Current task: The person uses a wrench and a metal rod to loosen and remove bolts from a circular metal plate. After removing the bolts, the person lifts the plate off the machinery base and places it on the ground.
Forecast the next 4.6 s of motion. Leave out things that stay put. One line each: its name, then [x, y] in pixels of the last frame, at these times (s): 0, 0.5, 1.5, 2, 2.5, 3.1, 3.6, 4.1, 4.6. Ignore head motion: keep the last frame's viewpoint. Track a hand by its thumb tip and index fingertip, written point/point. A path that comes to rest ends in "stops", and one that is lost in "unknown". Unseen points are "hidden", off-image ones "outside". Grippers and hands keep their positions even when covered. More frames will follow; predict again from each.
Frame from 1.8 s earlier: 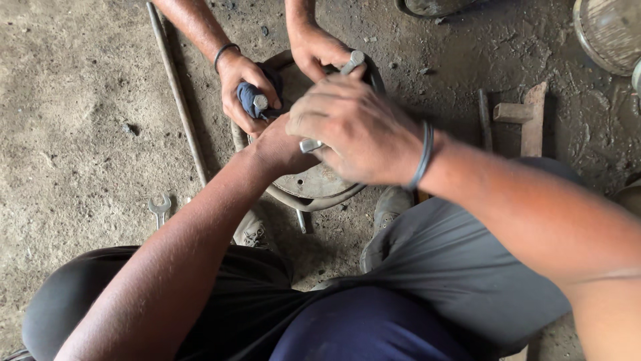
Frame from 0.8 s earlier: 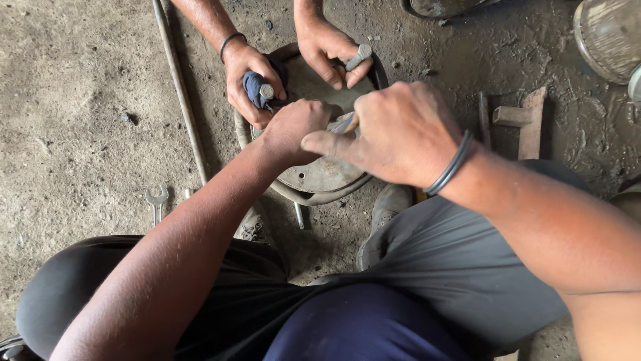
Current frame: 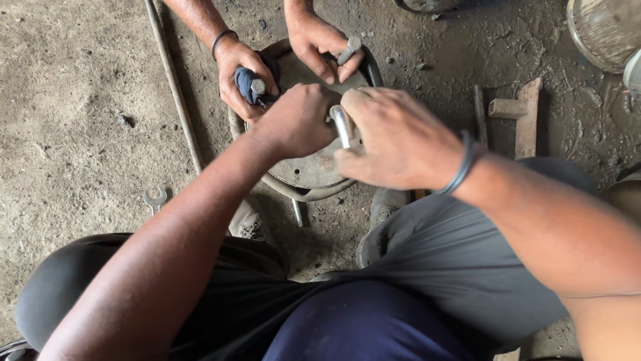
L-shaped socket wrench: [340, 122] [339, 96] [343, 99] [345, 101] [333, 121] [328, 114] [269, 62] [204, 47] [201, 78]
short hex bolt: hidden hidden hidden hidden hidden hidden hidden [312, 98] [293, 130]
left hand: [331, 128]/[328, 116] [333, 126]/[320, 111] [331, 127]/[331, 108] [315, 120]/[329, 112] [330, 125]/[331, 105] [325, 133]/[318, 126] [324, 99]/[314, 107] [210, 26]/[237, 48] [159, 5]/[170, 25]
right hand: [347, 148]/[364, 127] [350, 103]/[334, 95] [306, 139]/[318, 123] [373, 75]/[350, 65] [321, 208]/[341, 193] [350, 114]/[345, 85] [344, 86]/[337, 74] [312, 110]/[312, 114] [287, 133]/[284, 148]

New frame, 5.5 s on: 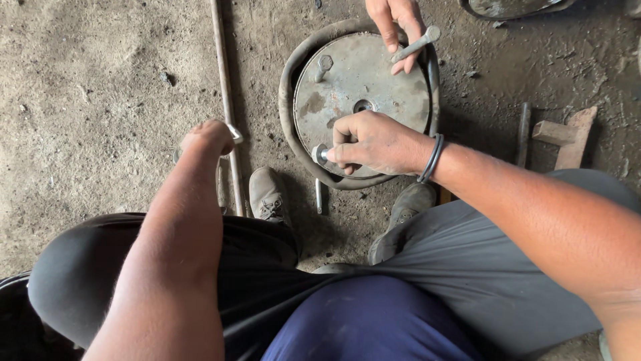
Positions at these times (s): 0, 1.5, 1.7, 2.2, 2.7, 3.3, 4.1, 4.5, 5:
short hex bolt: [324, 154] hidden hidden [222, 165] [225, 175] stops
circular metal plate: [363, 102] [363, 102] [363, 102] [363, 102] [363, 102] [371, 106] [371, 56] [350, 69] [403, 110]
long hex bolt: [322, 67] [322, 67] [322, 67] [322, 67] [322, 67] [323, 60] [311, 20] outside [438, 8]
long hex bolt: [416, 45] [416, 45] [416, 45] [416, 45] [416, 45] [405, 46] outside hidden hidden
left hand: [224, 147]/[217, 138] [177, 161]/[176, 161] [213, 174]/[206, 173] [220, 169]/[212, 165] outside [333, 30]/[334, 56] outside outside outside/[344, 0]
right hand: [328, 156]/[342, 159] [327, 147]/[334, 155] [323, 151]/[331, 155] [318, 155]/[330, 158] outside/[413, 14] [393, 8]/[398, 40] outside [398, 8]/[428, 60] [361, 192]/[392, 208]

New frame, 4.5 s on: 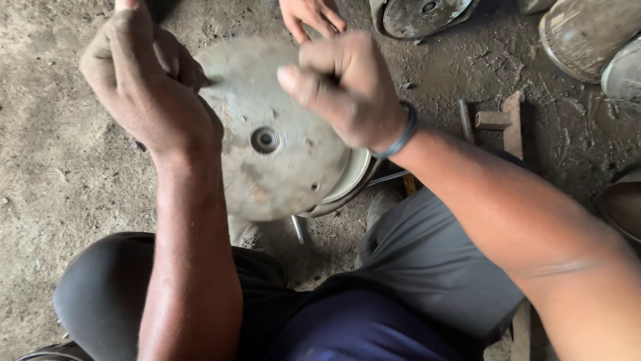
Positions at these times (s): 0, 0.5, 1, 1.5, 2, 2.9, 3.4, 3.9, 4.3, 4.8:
circular metal plate: [265, 135] [314, 158] [426, 227] [486, 193] [470, 151] [409, 135] [419, 150] [350, 173] [349, 191] [365, 194]
metal drum base with rubber sleeve: [346, 189] [346, 189] [346, 189] [346, 189] [335, 147] [275, 104] [300, 63] [305, 65] stops
long hex bolt: [200, 80] [300, 87] [445, 128] [477, 115] [499, 107] [484, 103] [489, 133] [400, 146] [396, 164] [396, 164]
long hex bolt: hidden hidden hidden [541, 201] [488, 153] [426, 142] [430, 161] [367, 185] [350, 205] [368, 202]
left hand: [117, 12]/[165, 78] [236, 9]/[251, 81] [468, 37]/[460, 89] [372, 113]/[360, 98] [273, 135]/[262, 132] [224, 101]/[208, 101] [238, 62]/[233, 65] unknown
right hand: [291, 81]/[337, 107] [293, 235]/[329, 240] [433, 196]/[442, 226] [559, 110]/[568, 136] [529, 76]/[540, 99] [441, 79]/[456, 96] [436, 104]/[451, 120] [362, 144]/[365, 156] [332, 168]/[337, 176] [355, 187]/[346, 174]

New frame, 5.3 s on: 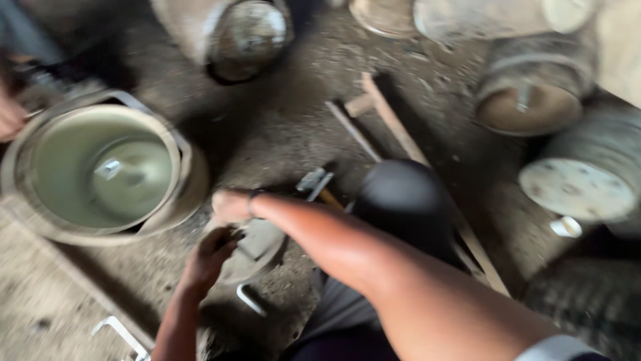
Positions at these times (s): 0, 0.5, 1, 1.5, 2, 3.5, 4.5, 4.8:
circular metal plate: [245, 249] [240, 235] [236, 240] stops
long hex bolt: [238, 248] [224, 256] [228, 261] [228, 262] stops
left hand: [234, 243]/[233, 231] [215, 251]/[213, 246] [217, 244]/[206, 254] [222, 245]/[209, 269] [218, 251]/[207, 261] [220, 250]/[208, 260] [215, 255]/[212, 257] [220, 248]/[207, 254]
right hand: [224, 220]/[225, 215] [236, 182]/[242, 190] [240, 191]/[242, 193] [241, 197]/[248, 198] [241, 200]/[245, 197] [233, 204]/[249, 194] [238, 199]/[241, 195] [237, 199]/[245, 192]

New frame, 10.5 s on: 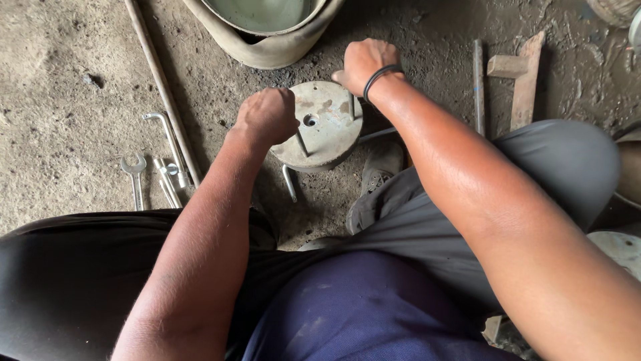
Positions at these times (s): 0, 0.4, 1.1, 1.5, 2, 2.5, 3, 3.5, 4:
long hex bolt: [352, 104] [350, 105] [349, 106] [349, 107] [348, 100] [348, 91] stops
long hex bolt: [301, 141] [299, 145] [299, 143] [298, 144] [297, 140] [294, 132] stops
left hand: [294, 122]/[283, 115] [308, 125]/[281, 119] [303, 119]/[283, 112] [301, 122]/[281, 118] [301, 131]/[290, 125] [304, 134]/[290, 137] [306, 138]/[293, 145] [304, 138]/[290, 139] [305, 135]/[293, 135]
right hand: [338, 78]/[358, 75] [340, 76]/[359, 72] [338, 77]/[354, 75] [336, 80]/[352, 74] [337, 98]/[351, 84] [341, 101]/[353, 98] [341, 97]/[353, 95] stops

